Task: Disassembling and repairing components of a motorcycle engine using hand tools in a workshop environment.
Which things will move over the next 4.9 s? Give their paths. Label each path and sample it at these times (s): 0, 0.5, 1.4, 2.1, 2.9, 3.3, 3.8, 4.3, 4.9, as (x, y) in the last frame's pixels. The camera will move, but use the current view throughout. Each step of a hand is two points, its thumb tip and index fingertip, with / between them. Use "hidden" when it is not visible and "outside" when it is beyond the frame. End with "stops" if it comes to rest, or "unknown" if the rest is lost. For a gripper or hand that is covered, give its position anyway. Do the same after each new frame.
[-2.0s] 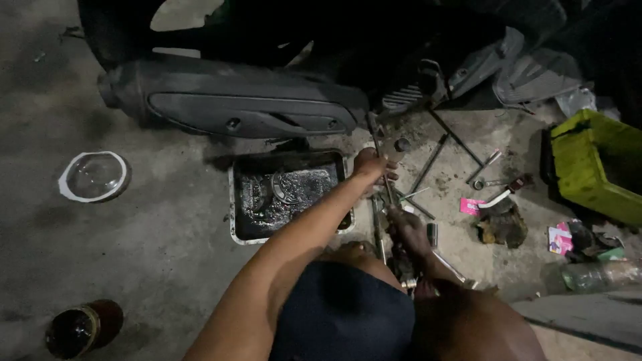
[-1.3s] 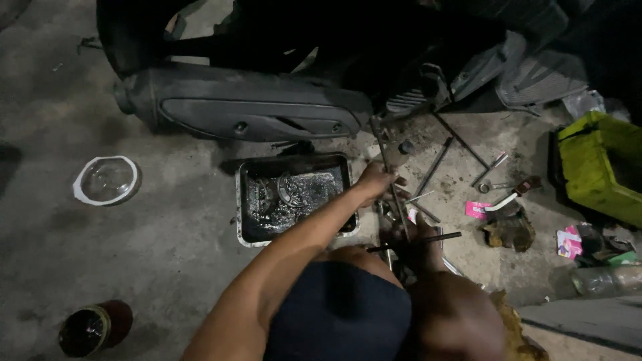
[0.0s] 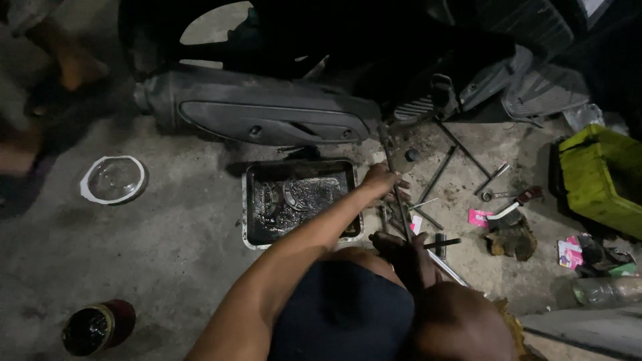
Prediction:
long black T-handle socket wrench: (396, 191) (394, 194) (391, 202) (386, 199) (385, 201) (382, 198) (386, 200) (388, 199) (392, 200)
left hand: (407, 173)/(396, 171) (398, 179)/(396, 179) (398, 190)/(386, 187) (393, 201)/(392, 203) (392, 204)/(392, 204) (393, 204)/(391, 205) (363, 185)/(363, 184) (242, 114)/(238, 120) (237, 102)/(228, 128)

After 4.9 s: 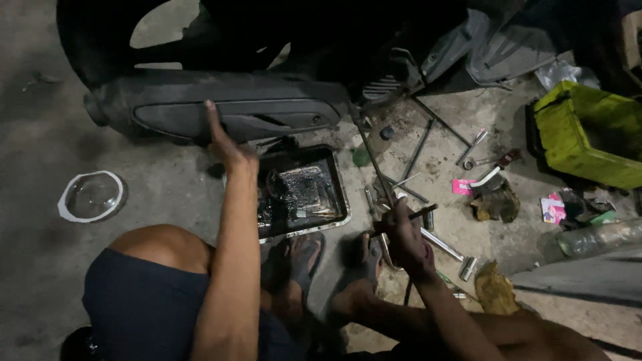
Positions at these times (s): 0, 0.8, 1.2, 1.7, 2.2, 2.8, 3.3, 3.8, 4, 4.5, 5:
left hand: (205, 89)/(205, 119) (237, 122)/(226, 141) (392, 182)/(392, 185) (393, 179)/(393, 181) (391, 178)/(390, 179) (394, 178)/(393, 177) (397, 178)/(396, 175) (403, 184)/(398, 182) (397, 181)/(397, 182) (397, 181)/(398, 179) (399, 181)/(394, 174)
right hand: (402, 197)/(386, 213) (400, 206)/(391, 203) (412, 204)/(392, 205) (381, 238)/(405, 213) (383, 231)/(397, 208) (424, 211)/(394, 207) (404, 222)/(428, 206) (375, 216)/(401, 203) (381, 212)/(400, 205) (399, 206)/(396, 206) (413, 205)/(402, 207)

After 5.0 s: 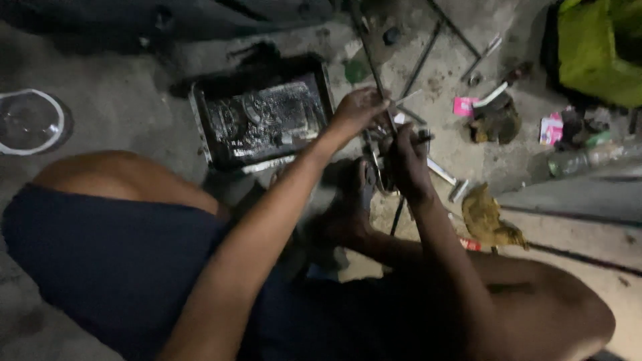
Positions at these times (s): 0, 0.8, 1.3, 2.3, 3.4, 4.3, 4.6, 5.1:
long black T-handle socket wrench: (379, 85) (376, 84) (371, 90) (369, 87) (363, 89) stops
left hand: (390, 102)/(384, 95) (389, 108)/(387, 93) (386, 109)/(381, 100) (377, 104)/(375, 98) (370, 102)/(372, 96) (371, 102)/(374, 95) (367, 98)/(371, 91) (366, 102)/(370, 93)
right hand: (405, 130)/(393, 133) (398, 109)/(378, 130) (394, 128)/(384, 138) (425, 128)/(438, 139) (380, 136)/(376, 143) (379, 161)/(383, 141) (399, 141)/(371, 152) (362, 165)/(386, 129)

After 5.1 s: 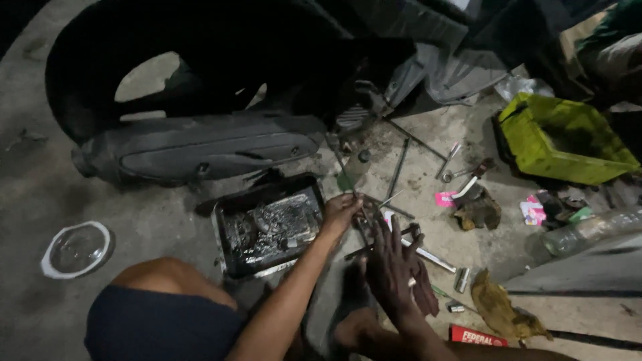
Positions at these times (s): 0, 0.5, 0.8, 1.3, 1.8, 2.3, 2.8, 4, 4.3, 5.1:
right hand: (361, 256)/(376, 225) (360, 249)/(373, 225) (375, 239)/(373, 228) (377, 246)/(380, 239) (388, 237)/(382, 249) (394, 245)/(417, 233) (364, 257)/(380, 228) (362, 247)/(379, 228) (369, 249)/(382, 232) (367, 245)/(379, 230)

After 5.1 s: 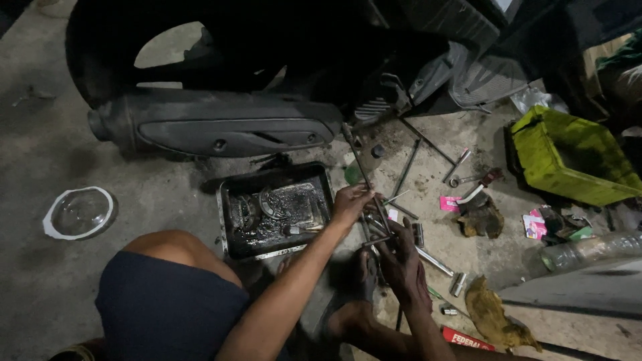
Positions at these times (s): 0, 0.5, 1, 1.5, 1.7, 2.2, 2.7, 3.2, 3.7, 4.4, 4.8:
right hand: (373, 241)/(385, 227) (373, 236)/(382, 224) (380, 237)/(382, 229) (381, 226)/(377, 234) (389, 222)/(380, 232) (368, 250)/(389, 218) (373, 246)/(382, 217) (369, 252)/(381, 217) (364, 246)/(385, 220) (368, 242)/(381, 217) (381, 224)/(380, 222)

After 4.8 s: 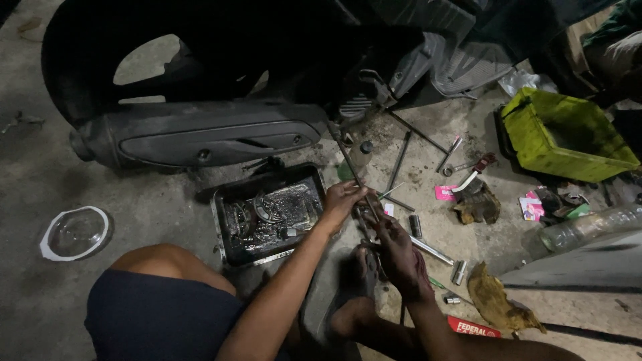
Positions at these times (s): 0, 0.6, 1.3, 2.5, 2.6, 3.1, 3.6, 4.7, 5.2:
right hand: (373, 220)/(373, 218) (388, 245)/(405, 223) (369, 246)/(377, 209) (397, 207)/(379, 217) (391, 215)/(389, 217) (398, 220)/(380, 238) (394, 241)/(419, 222) (374, 238)/(386, 217) (376, 231)/(383, 225)

